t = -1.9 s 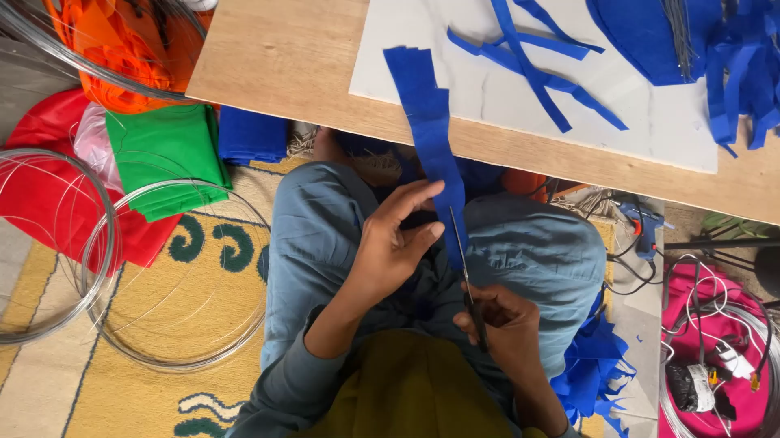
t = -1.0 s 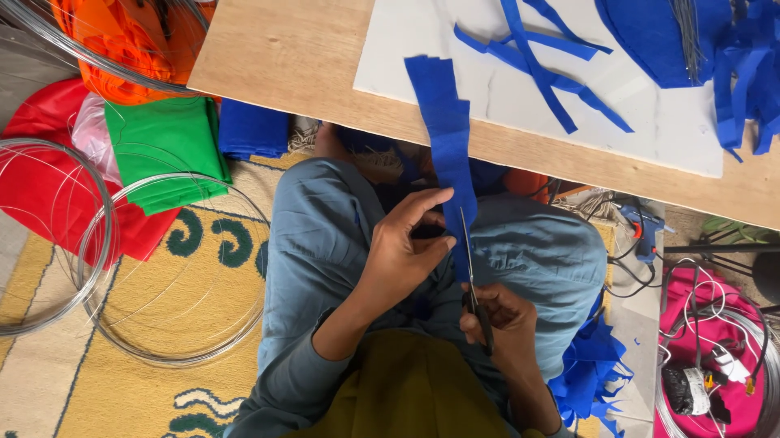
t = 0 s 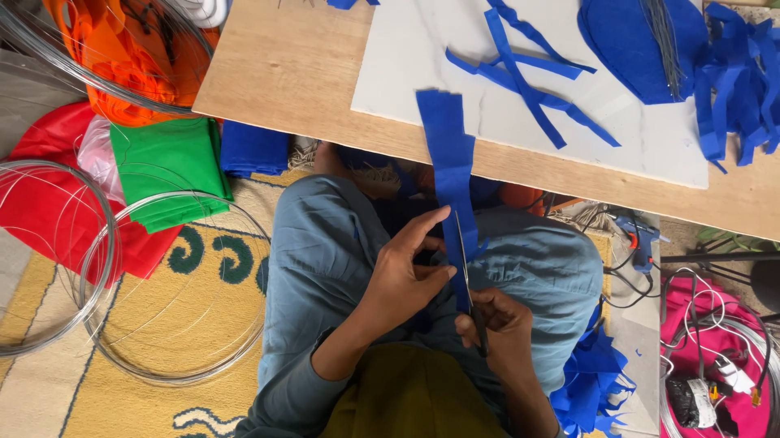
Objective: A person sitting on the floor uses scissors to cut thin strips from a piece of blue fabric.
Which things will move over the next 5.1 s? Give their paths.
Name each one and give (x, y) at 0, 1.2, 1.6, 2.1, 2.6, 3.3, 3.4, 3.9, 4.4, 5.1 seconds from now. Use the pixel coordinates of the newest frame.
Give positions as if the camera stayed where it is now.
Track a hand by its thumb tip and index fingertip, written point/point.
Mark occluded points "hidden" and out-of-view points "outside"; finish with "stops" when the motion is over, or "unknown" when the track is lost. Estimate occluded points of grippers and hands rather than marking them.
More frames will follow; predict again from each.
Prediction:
long notched piece of blue fabric: (453, 189) (453, 195) (458, 198) (458, 200) (450, 201) (452, 212) (450, 212) (460, 215) (463, 215) (468, 217)
left hand: (448, 274)/(450, 208) (444, 248)/(445, 203) (446, 254)/(450, 209) (446, 260)/(451, 213) (427, 230)/(437, 197) (433, 239)/(439, 200) (433, 238)/(439, 198) (439, 248)/(446, 204) (443, 255)/(448, 205) (446, 265)/(450, 208)

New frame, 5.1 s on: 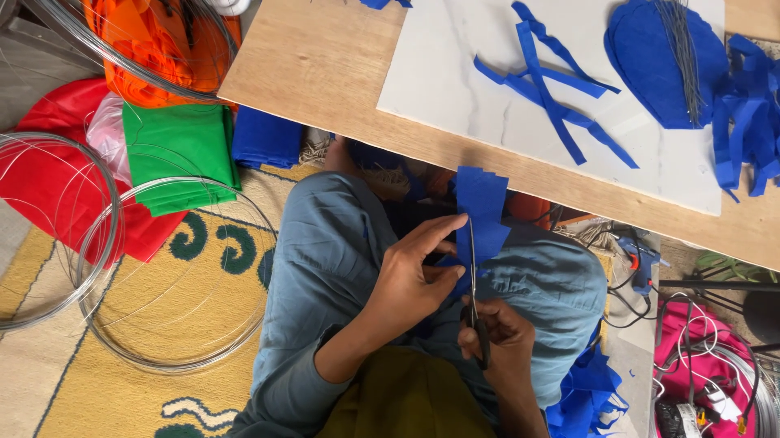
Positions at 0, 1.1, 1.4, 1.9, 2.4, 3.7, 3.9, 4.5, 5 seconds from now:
black-handled scissors: (473, 296) (491, 297) (490, 304) (497, 314) (492, 330) (486, 298) (483, 298) (477, 305) (477, 301)
long notched piece of blue fabric: (483, 229) (474, 242) (483, 251) (439, 241) (419, 233) (413, 217) (398, 198) (431, 228) (441, 247)
left hand: (457, 275)/(466, 218) (447, 293)/(457, 281) (440, 288)/(474, 260) (434, 286)/(452, 275) (409, 252)/(430, 225) (400, 239)/(404, 222) (392, 225)/(404, 208) (402, 275)/(429, 246) (401, 290)/(434, 266)
right hand: (461, 333)/(466, 303) (497, 332)/(479, 302) (498, 337)/(478, 303) (517, 346)/(483, 314) (505, 364)/(480, 339) (508, 350)/(479, 311) (501, 347)/(476, 309) (497, 345)/(474, 318) (501, 334)/(480, 313)

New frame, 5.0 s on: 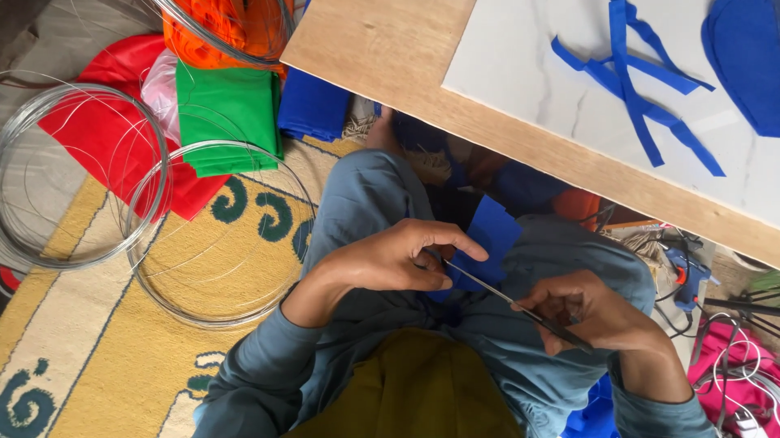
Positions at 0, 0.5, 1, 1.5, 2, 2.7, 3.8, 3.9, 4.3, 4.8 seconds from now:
black-handled scissors: (514, 303) (514, 305) (512, 306) (560, 280) (595, 235) outside (563, 23) (549, 7) (533, 286) (502, 295)
long notched piece of blue fabric: (487, 243) (487, 247) (487, 246) (473, 224) (473, 184) (447, 167) (505, 126) (493, 137) (480, 126) (476, 140)
thin blue fabric strip: hidden hidden hidden hidden (538, 278) (617, 66) (622, 81) stops
left hand: (439, 284)/(478, 262) (438, 287)/(477, 267) (440, 287)/(476, 265) (452, 266)/(479, 215) (469, 238)/(481, 188) (445, 215)/(444, 167) (477, 226)/(486, 211) (480, 219)/(490, 204) (478, 206)/(485, 172) (477, 238)/(481, 184)
right hand: (538, 341)/(517, 316) (538, 345)/(516, 315) (533, 342)/(513, 315) (540, 336)/(538, 276) (530, 259)/(568, 230) (625, 3)/outside (514, 75)/(558, 35) (520, 68)/(563, 25) (529, 335)/(517, 289) (494, 332)/(493, 299)

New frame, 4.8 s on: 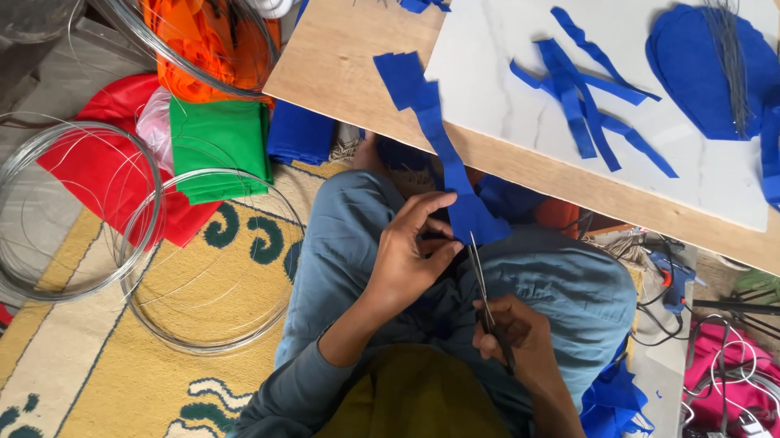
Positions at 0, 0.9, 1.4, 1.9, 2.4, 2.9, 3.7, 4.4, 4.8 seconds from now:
black-handled scissors: (485, 304) (482, 305) (483, 304) (480, 303) (475, 311) stops
long notched piece of blue fabric: (448, 158) (450, 166) (454, 173) (453, 174) (441, 180) (443, 190) (449, 191) (445, 196) (453, 206)
left hand: (455, 249)/(455, 199) (462, 265)/(464, 215) (463, 273)/(467, 224) (462, 273)/(466, 225) (450, 256)/(457, 215) (454, 267)/(460, 222) (456, 284)/(460, 226) (449, 253)/(453, 220) (452, 264)/(456, 224)
right hand: (478, 340)/(477, 309) (474, 339)/(475, 311) (475, 340)/(476, 310) (470, 340)/(475, 310) (466, 351)/(471, 317) (467, 346)/(469, 316) stops

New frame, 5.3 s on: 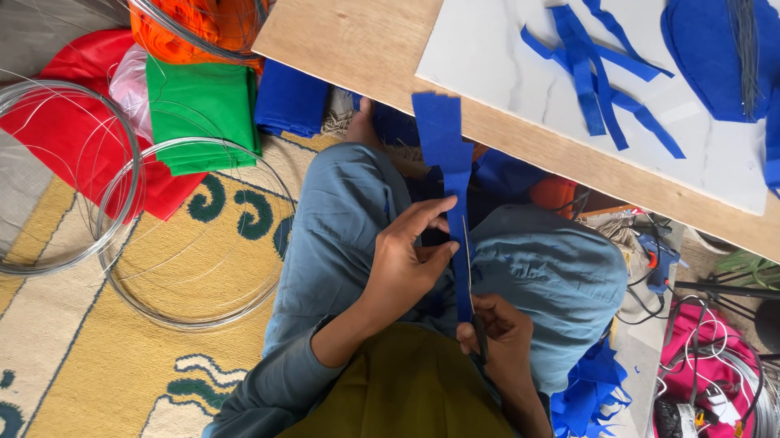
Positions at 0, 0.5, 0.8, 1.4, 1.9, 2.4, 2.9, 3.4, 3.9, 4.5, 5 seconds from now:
black-handled scissors: (472, 298) (472, 291) (470, 294) (467, 293) (467, 292) (469, 287) (470, 285) (474, 281) (467, 288) stops
long notched piece of blue fabric: (456, 187) (460, 192) (457, 194) (456, 204) (456, 207) (457, 208) (462, 220) (467, 218) (458, 219) (462, 224) (467, 226)
left hand: (451, 250)/(457, 200) (452, 259)/(460, 206) (451, 261)/(459, 206) (448, 247)/(454, 201) (448, 249)/(451, 199) (451, 260)/(453, 205) (453, 268)/(454, 208) (457, 278)/(461, 217) (452, 246)/(453, 208) (450, 254)/(453, 205) (455, 262)/(460, 212)

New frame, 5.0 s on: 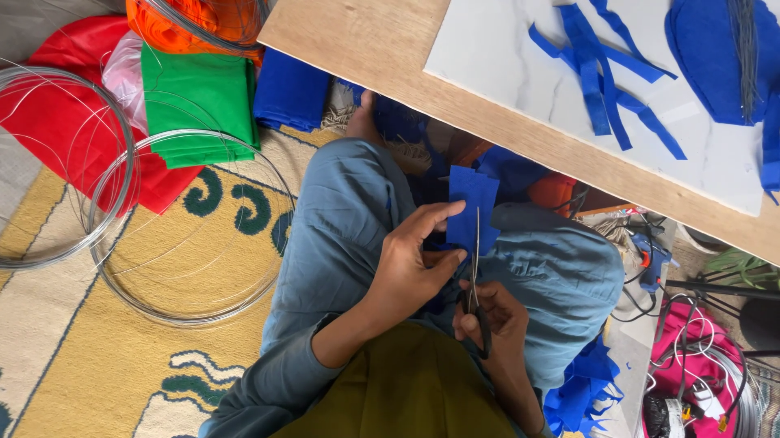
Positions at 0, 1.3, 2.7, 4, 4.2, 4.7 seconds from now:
black-handled scissors: (474, 285) (497, 305) (508, 247) (573, 83) (597, 32) outside
long notched piece of blue fabric: (472, 221) (485, 251) (479, 190) (513, 131) (527, 97) (552, 100)
thin blue fabric strip: hidden hidden (465, 255) (641, 67) hidden hidden
left hand: (459, 257)/(465, 207) (443, 278)/(480, 231) (465, 240)/(472, 165) (485, 168)/(504, 91) (468, 169)/(455, 93) (470, 235)/(464, 160)
right hand: (463, 318)/(464, 288) (518, 344)/(502, 313) (463, 283)/(496, 238) (514, 144)/(542, 102) (530, 92)/(568, 61) (580, 48)/(633, 6)

